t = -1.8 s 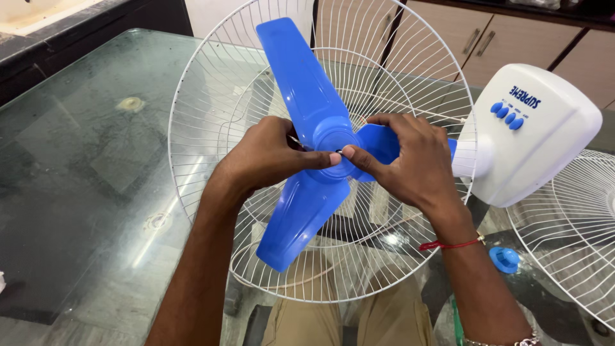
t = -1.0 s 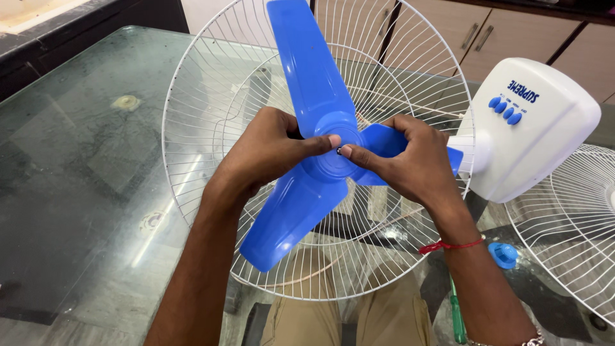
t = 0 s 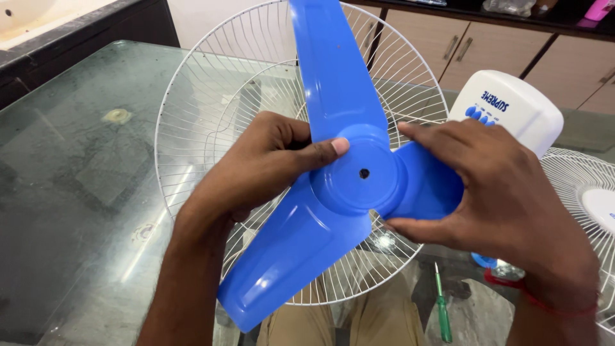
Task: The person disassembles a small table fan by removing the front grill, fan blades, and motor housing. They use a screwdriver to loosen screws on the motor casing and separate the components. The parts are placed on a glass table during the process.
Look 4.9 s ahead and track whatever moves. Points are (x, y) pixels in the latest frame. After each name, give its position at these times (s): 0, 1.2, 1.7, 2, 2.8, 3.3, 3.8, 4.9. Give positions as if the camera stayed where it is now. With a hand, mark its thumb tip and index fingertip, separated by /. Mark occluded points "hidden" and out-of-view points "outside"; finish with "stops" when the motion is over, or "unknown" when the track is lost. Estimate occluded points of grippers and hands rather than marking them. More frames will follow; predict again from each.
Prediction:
blue three-blade fan propeller: (360, 174) (597, 262) outside outside outside outside (536, 208) (536, 208)
white plastic grill lock nut: hidden (328, 164) (328, 165) (330, 167) (328, 165) (329, 166) (327, 167) (315, 162)
left hand: (341, 147)/(338, 158) (331, 163)/(332, 163) (331, 167)/(335, 164) (331, 169)/(335, 165) (328, 170)/(332, 166) (329, 169)/(333, 167) (328, 168)/(334, 165) (298, 169)/(304, 146)
right hand: (395, 227)/(404, 131) (603, 292)/(578, 213) outside outside outside outside (591, 241)/(609, 234) (381, 196)/(381, 165)

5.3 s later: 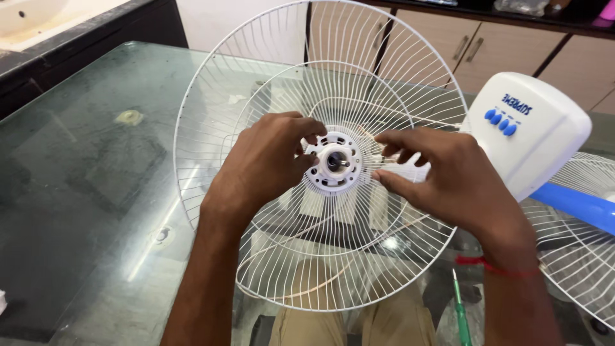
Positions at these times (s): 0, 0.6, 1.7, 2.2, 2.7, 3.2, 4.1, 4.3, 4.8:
left hand: (313, 163)/(323, 136) (315, 173)/(332, 125) (324, 180)/(303, 155) (329, 190)/(342, 129) (305, 179)/(340, 125) (323, 180)/(330, 127) (303, 175)/(327, 126) (304, 179)/(320, 132) (306, 189)/(341, 135)
right hand: (376, 179)/(379, 140) (323, 185)/(340, 144) (336, 181)/(323, 139) (326, 190)/(349, 145) (324, 186)/(350, 157) (337, 182)/(333, 145) (327, 182)/(342, 147) (337, 184)/(328, 143) (321, 187)/(349, 159)

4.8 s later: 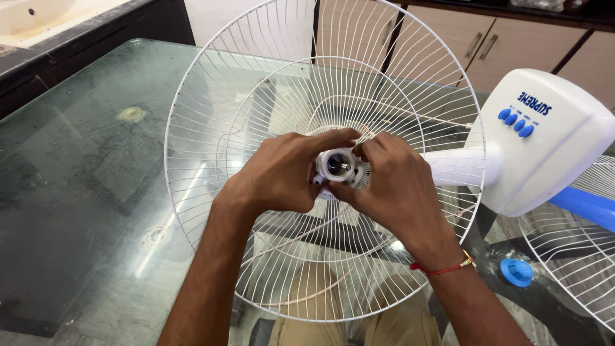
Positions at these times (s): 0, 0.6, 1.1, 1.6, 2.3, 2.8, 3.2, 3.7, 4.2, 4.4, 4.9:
left hand: (314, 193)/(352, 137) (304, 182)/(330, 130) (289, 177)/(330, 132) (299, 179)/(341, 124) (292, 174)/(319, 144) (305, 184)/(348, 132) (291, 176)/(327, 140) (313, 185)/(346, 127) (293, 173)/(327, 133) (306, 170)/(339, 122) (290, 167)/(325, 131)
right hand: (330, 191)/(360, 162) (348, 187)/(346, 144) (339, 187)/(349, 147) (332, 197)/(354, 131) (349, 185)/(351, 137) (324, 192)/(353, 144) (349, 184)/(350, 134) (330, 189)/(350, 128) (342, 181)/(341, 120) (332, 192)/(348, 123) (351, 177)/(348, 118)

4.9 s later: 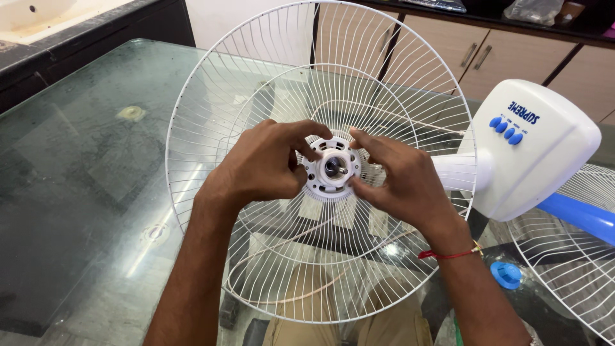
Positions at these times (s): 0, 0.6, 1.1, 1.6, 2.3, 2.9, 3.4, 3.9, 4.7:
left hand: (292, 171)/(327, 136) (306, 178)/(337, 138) (296, 166)/(327, 136) (301, 170)/(336, 125) (301, 172)/(341, 121) (297, 169)/(331, 128) (307, 170)/(336, 126) (296, 179)/(322, 142) (296, 178)/(309, 171)
right hand: (352, 182)/(350, 125) (333, 190)/(348, 122) (358, 177)/(350, 115) (342, 191)/(349, 117) (341, 193)/(346, 120) (354, 178)/(346, 121) (340, 190)/(346, 126) (352, 187)/(351, 142) (357, 170)/(360, 160)

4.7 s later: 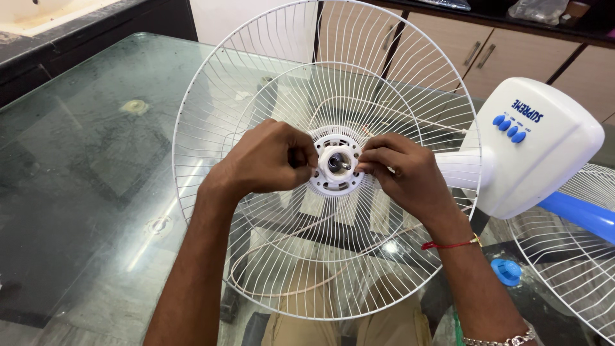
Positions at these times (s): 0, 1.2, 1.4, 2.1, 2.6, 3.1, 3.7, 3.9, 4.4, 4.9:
left hand: (297, 175)/(311, 168) (301, 174)/(314, 157) (302, 175)/(310, 170) (305, 177)/(314, 163) (303, 174)/(323, 150) (301, 177)/(310, 170) (303, 177)/(318, 157) (303, 180)/(309, 173) (304, 177)/(323, 152) (303, 177)/(311, 168)
right hand: (360, 167)/(362, 157) (354, 179)/(360, 157) (360, 166)/(366, 155) (357, 171)/(363, 157) (348, 194)/(359, 169) (360, 168)/(364, 159) (352, 183)/(363, 169) (361, 168)/(366, 158) (349, 193)/(359, 169) (360, 169)/(362, 160)

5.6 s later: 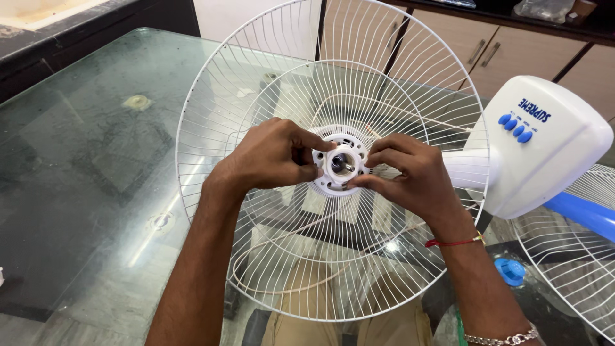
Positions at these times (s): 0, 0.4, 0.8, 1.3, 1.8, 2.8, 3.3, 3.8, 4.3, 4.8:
left hand: (308, 174)/(326, 150) (311, 173)/(317, 159) (303, 172)/(329, 134) (309, 172)/(320, 159) (304, 173)/(332, 132) (308, 173)/(332, 144) (313, 175)/(320, 164) (310, 176)/(332, 147) (312, 180)/(316, 168) (311, 177)/(331, 150)
right hand: (354, 186)/(368, 165) (359, 174)/(370, 161) (353, 193)/(365, 166) (357, 178)/(364, 160) (348, 194)/(364, 162) (344, 194)/(358, 155) (367, 168)/(367, 155) (346, 190)/(351, 134) (364, 168)/(363, 136) (348, 189)/(348, 132)

